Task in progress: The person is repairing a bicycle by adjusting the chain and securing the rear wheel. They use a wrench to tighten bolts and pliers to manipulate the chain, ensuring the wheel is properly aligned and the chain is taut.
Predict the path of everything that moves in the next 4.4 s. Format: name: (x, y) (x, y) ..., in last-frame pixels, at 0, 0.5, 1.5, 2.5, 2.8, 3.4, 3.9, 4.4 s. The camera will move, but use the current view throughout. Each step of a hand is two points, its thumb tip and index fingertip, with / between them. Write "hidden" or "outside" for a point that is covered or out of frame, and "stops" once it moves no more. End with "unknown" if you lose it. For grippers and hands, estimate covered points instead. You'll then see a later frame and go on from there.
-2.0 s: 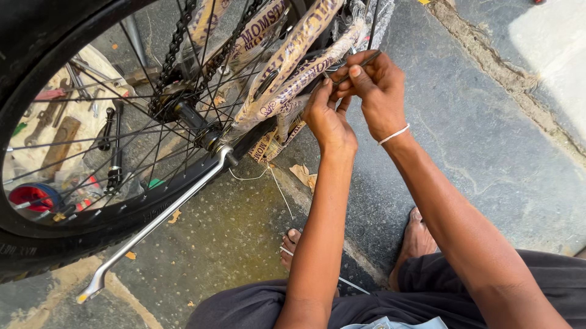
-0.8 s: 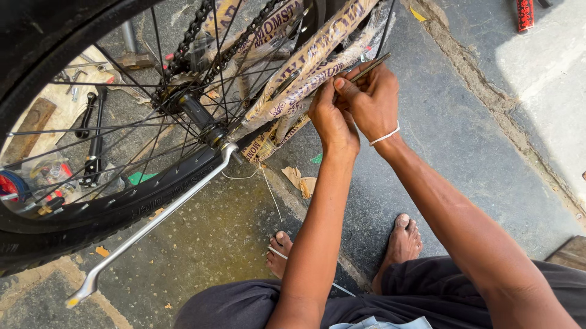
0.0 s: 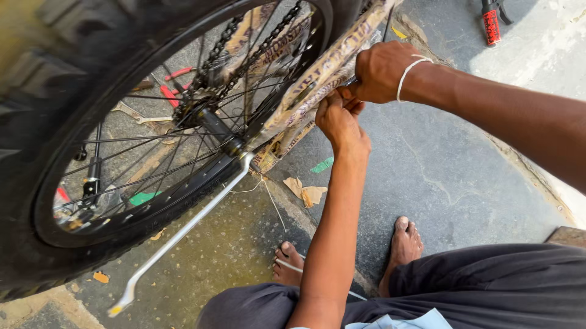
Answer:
dark metal hex key: (351, 81) (356, 75) (366, 62) (361, 55) (368, 61) hidden hidden hidden
left hand: (331, 87)/(342, 86) (333, 100)/(343, 87) (283, 127)/(285, 115) (300, 76)/(305, 88) (302, 79)/(309, 97) (293, 96)/(308, 98) (303, 101)/(310, 103) (302, 102)/(311, 105)
right hand: (348, 93)/(380, 86) (330, 112)/(329, 102) (350, 100)/(348, 115) (340, 99)/(336, 105) (343, 101)/(348, 106) (355, 97)/(358, 99) (351, 85)/(349, 81) (344, 96)/(341, 93)

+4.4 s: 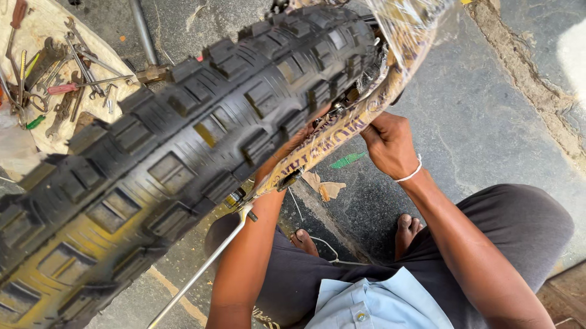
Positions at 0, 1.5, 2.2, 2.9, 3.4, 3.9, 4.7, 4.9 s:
dark metal hex key: hidden (368, 150) hidden hidden (336, 237) (336, 237) (418, 145) (432, 150)
left hand: (316, 121)/(328, 116) (299, 116)/(312, 114) (280, 105)/(288, 105) (297, 106)/(323, 106) (297, 104)/(324, 103) unknown
right hand: (358, 126)/(355, 122) (354, 152)/(347, 145) (346, 126)/(358, 121) (367, 150)/(371, 136) (358, 214)/(354, 203) (341, 226)/(333, 217) (382, 140)/(368, 140) (392, 148)/(376, 147)

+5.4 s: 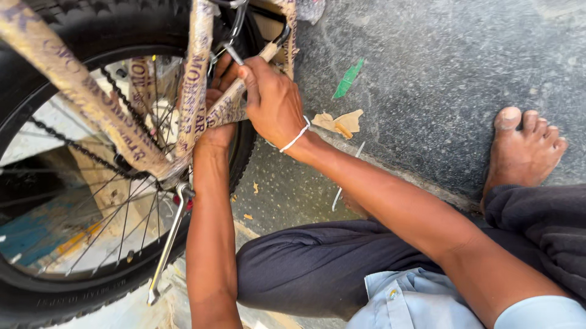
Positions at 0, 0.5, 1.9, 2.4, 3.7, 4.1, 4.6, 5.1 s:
dark metal hex key: (234, 55) (239, 34) (240, 45) hidden (254, 19) (250, 30) (248, 22) (211, 61)
left hand: (187, 81)/(208, 66) (190, 79)/(212, 67) (200, 75)/(219, 55) (201, 69)/(224, 45) (198, 66)/(218, 46) (195, 74)/(212, 52) (202, 69)/(216, 47) (201, 66)/(209, 41)
right hand: (257, 65)/(256, 62) (245, 50)/(246, 59) (254, 63)/(250, 70) (256, 56)/(251, 57) (252, 59)/(245, 62) (253, 62)/(248, 77) (252, 54)/(247, 74) (238, 68)/(233, 80)

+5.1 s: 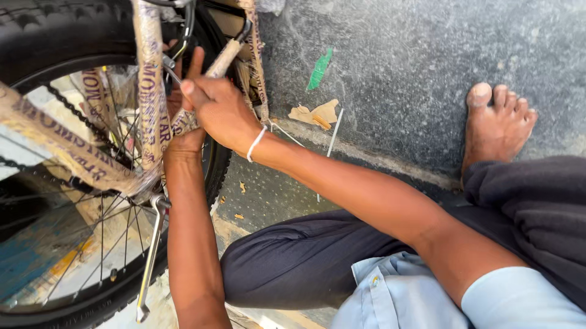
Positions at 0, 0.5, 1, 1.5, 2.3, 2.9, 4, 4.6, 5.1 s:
dark metal hex key: (172, 73) (190, 63) (191, 62) (196, 48) (305, 99) stops
left hand: (161, 79)/(167, 53) (152, 82)/(167, 58) (152, 83)/(173, 59) (153, 79)/(171, 58) (158, 86)/(170, 70) (152, 101)/(165, 90) (173, 104)/(190, 100) (148, 100)/(162, 91) (136, 109)/(152, 97)
right hand: (197, 79)/(193, 92) (211, 65)/(207, 81) (207, 75)/(205, 84) (208, 65)/(209, 81) (168, 74)/(163, 55) (174, 94)/(157, 51) (194, 72)/(196, 64) (179, 76)/(184, 72) (177, 79)/(167, 65)

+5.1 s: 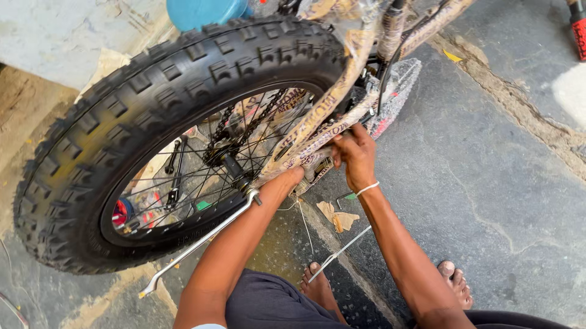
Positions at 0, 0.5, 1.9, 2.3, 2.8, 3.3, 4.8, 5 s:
left hand: (304, 130)/(315, 132) (313, 119)/(324, 122) (302, 131)/(316, 134) (314, 121)/(327, 125) (304, 127)/(319, 130) (309, 119)/(322, 123) (322, 113)/(332, 119) (322, 111)/(332, 121)
right hand: (338, 136)/(335, 125) (334, 135)/(333, 114) (334, 136)/(329, 119) (334, 136)/(330, 116) (338, 132)/(338, 131) (337, 136)/(337, 133) (351, 187)/(350, 178) (355, 201)/(354, 194)

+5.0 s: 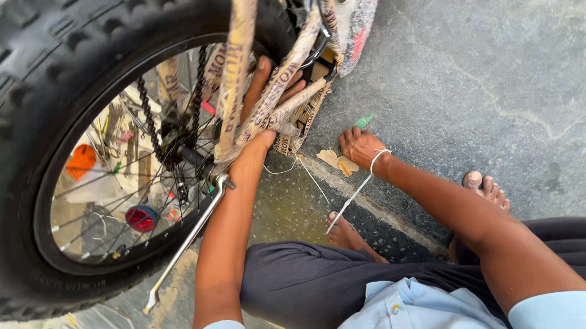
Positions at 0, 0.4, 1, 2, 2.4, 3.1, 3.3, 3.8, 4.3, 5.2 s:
dark metal hex key: hidden (344, 116) (305, 87) (302, 91) (306, 90) (300, 92) (300, 93) (290, 84) (292, 85) (410, 145)
fat-tire bicycle wheel: (189, 155) (189, 155) (189, 155) (189, 155) (189, 155) (189, 155) (189, 155) (189, 155) (189, 155) (215, 136)
left hand: (262, 63)/(287, 66) (258, 66)/(286, 70) (255, 65)/(285, 69) (255, 66)/(286, 73) (258, 68)/(278, 70) (249, 86)/(268, 88) (254, 81)/(273, 83) (258, 84)/(272, 82) (261, 95)/(265, 88) (166, 263)/(163, 255)
right hand: (354, 142)/(351, 134) (341, 118)/(335, 115) (310, 100)/(309, 97) (306, 106)/(316, 92) (311, 96)/(316, 92) (306, 99)/(309, 101) (305, 98)/(304, 105) (296, 96)/(297, 88) (298, 94)/(310, 95) (431, 153)/(440, 141)

